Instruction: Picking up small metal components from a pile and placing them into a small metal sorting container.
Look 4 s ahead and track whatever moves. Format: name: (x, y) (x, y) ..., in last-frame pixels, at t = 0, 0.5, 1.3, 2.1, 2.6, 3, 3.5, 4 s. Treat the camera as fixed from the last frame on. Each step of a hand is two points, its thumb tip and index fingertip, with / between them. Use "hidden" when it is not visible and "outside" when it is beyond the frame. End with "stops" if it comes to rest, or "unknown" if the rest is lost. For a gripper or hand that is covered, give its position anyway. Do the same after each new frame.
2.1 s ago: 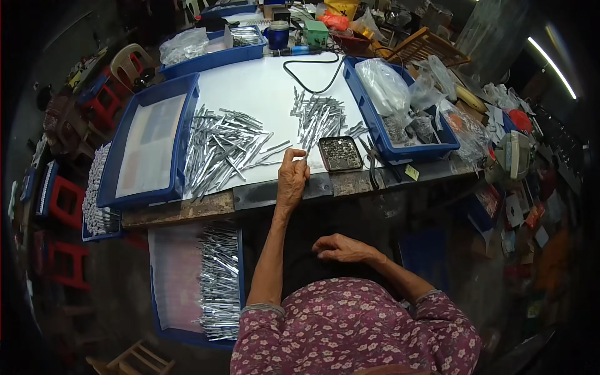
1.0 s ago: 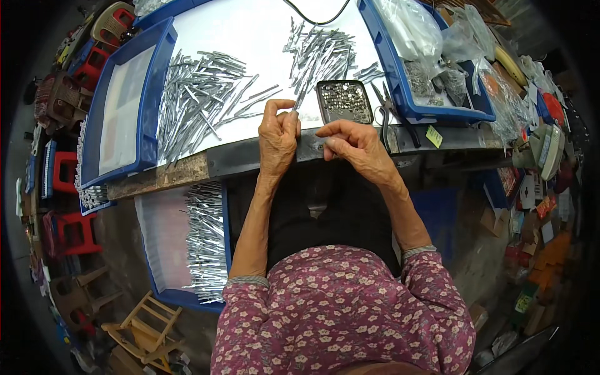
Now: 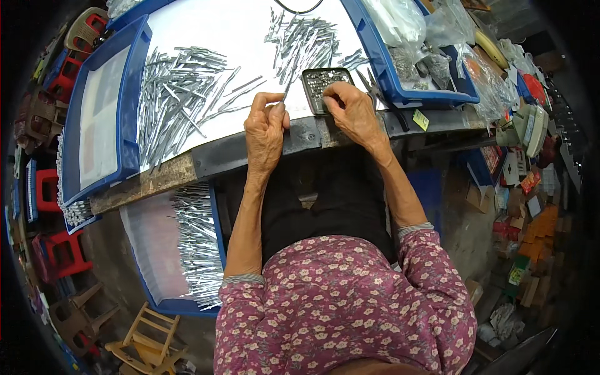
slim silver metal rod: (284, 96) (285, 96) (302, 89) (304, 95) (307, 95) (306, 93) (303, 92) (301, 93)
left hand: (282, 105)/(286, 102) (279, 107)/(282, 103) (300, 95)/(298, 92) stops
right hand: (329, 98)/(330, 94) (315, 94)/(318, 93) (316, 96)/(316, 92) (314, 94)/(313, 91) (315, 99)/(315, 93) (311, 97)/(315, 88) (309, 96)/(310, 89) (303, 98)/(307, 90)

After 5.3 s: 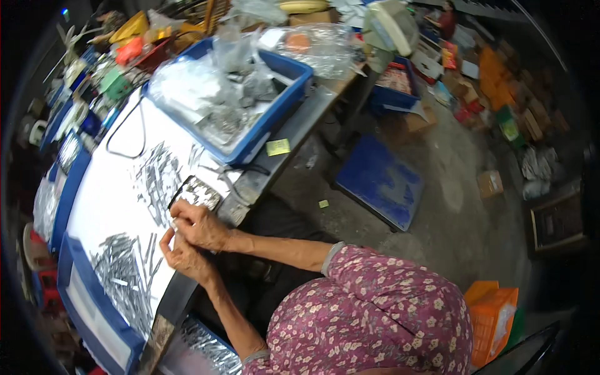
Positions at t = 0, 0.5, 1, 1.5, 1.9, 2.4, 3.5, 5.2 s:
slim silver metal rod: (174, 226) (180, 225) (185, 222) (185, 222) (183, 217) (185, 219) (184, 211) (187, 211)
left hand: (177, 230)/(172, 228) (180, 229)/(182, 227) (183, 228)/(184, 224) (187, 226)/(187, 224) (187, 227)/(186, 223) (188, 226)/(188, 224) (186, 222)/(185, 218) (188, 218)/(188, 216)
right hand: (179, 219)/(176, 214) (184, 221)/(181, 219) (188, 218)/(185, 214) (189, 219)/(187, 214) (189, 217)/(188, 210) (190, 217)/(186, 211) (189, 208)/(187, 205) (189, 204)/(188, 195)

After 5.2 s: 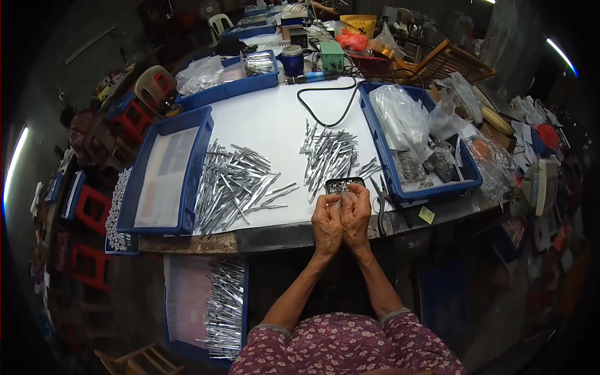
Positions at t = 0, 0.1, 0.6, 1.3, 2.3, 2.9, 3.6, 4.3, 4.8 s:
right hand: (347, 194)/(351, 188) (345, 194)/(349, 186) (347, 192)/(348, 183) (348, 188)/(344, 180) (342, 190)/(343, 182) (344, 191)/(345, 182) (348, 192)/(349, 181) (351, 194)/(345, 186) (342, 198)/(339, 195)

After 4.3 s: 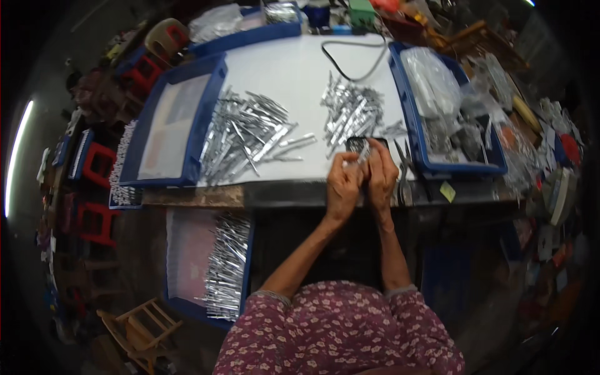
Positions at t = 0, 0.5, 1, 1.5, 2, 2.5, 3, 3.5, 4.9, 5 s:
slim silver metal rod: (363, 157) (354, 156) (361, 163) (363, 166) (337, 138) (347, 86) hidden hidden hidden hidden
left hand: (357, 167)/(357, 161) (351, 163)/(351, 161) (356, 169)/(359, 166) (359, 171)/(360, 167) (335, 144)/(338, 139) (340, 95)/(344, 89) (299, 129)/(302, 128) (292, 137)/(292, 135) (299, 144)/(297, 142) (299, 144)/(297, 143)
right hand: (373, 154)/(367, 145) (363, 157)/(360, 153) (365, 158)/(371, 145) (367, 157)/(369, 144) (373, 158)/(372, 146) (363, 181)/(362, 168) (358, 183)/(358, 171) (357, 183)/(357, 172) (367, 167)/(370, 165) (367, 168)/(370, 166)

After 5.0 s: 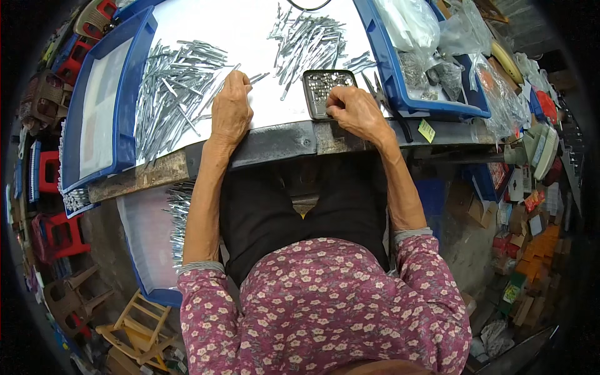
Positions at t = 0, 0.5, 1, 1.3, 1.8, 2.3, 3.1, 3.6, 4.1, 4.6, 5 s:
slim silver metal rod: (256, 81) (262, 79) (301, 77) (346, 75) (355, 73) (360, 79) (345, 81) (339, 90) (341, 94) stops
left hand: (246, 88)/(243, 87) (243, 88)/(242, 88) (267, 84)/(269, 82) (306, 84)/(308, 83) (327, 84)/(328, 80) (336, 90)/(337, 89) (326, 85)/(327, 80) (327, 92)/(331, 90) (328, 101)/(329, 100) stops
right hand: (332, 107)/(335, 105) (326, 109)/(333, 112) (321, 105)/(327, 105) (328, 96)/(333, 96) (335, 93)/(335, 89) (344, 98)/(350, 85) (339, 99)/(339, 95) (339, 99)/(338, 100) stops

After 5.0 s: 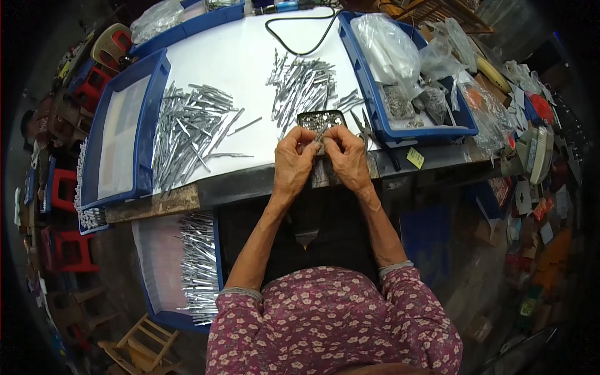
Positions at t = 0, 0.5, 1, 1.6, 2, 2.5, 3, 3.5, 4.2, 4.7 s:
slim silver metal rod: (320, 136) (321, 138) (320, 136) (318, 136) (320, 141) (320, 146) (317, 137) (316, 141) (303, 145) (299, 146)
left hand: (316, 143)/(316, 142) (319, 147)/(318, 146) (317, 147)/(317, 143) (312, 145)/(313, 144) (312, 147)/(314, 145) (313, 146)/(315, 143) (312, 143)/(315, 143) (312, 147)/(313, 146) (302, 149)/(306, 145) (300, 148)/(304, 145)
right hand: (325, 139)/(325, 141) (326, 141)/(325, 143) (325, 141)/(323, 146) (321, 140)/(321, 147) (323, 142)/(322, 146) (331, 142)/(325, 145) (326, 130)/(321, 134) (322, 131)/(320, 133) (342, 133)/(340, 130) (336, 138)/(335, 134)

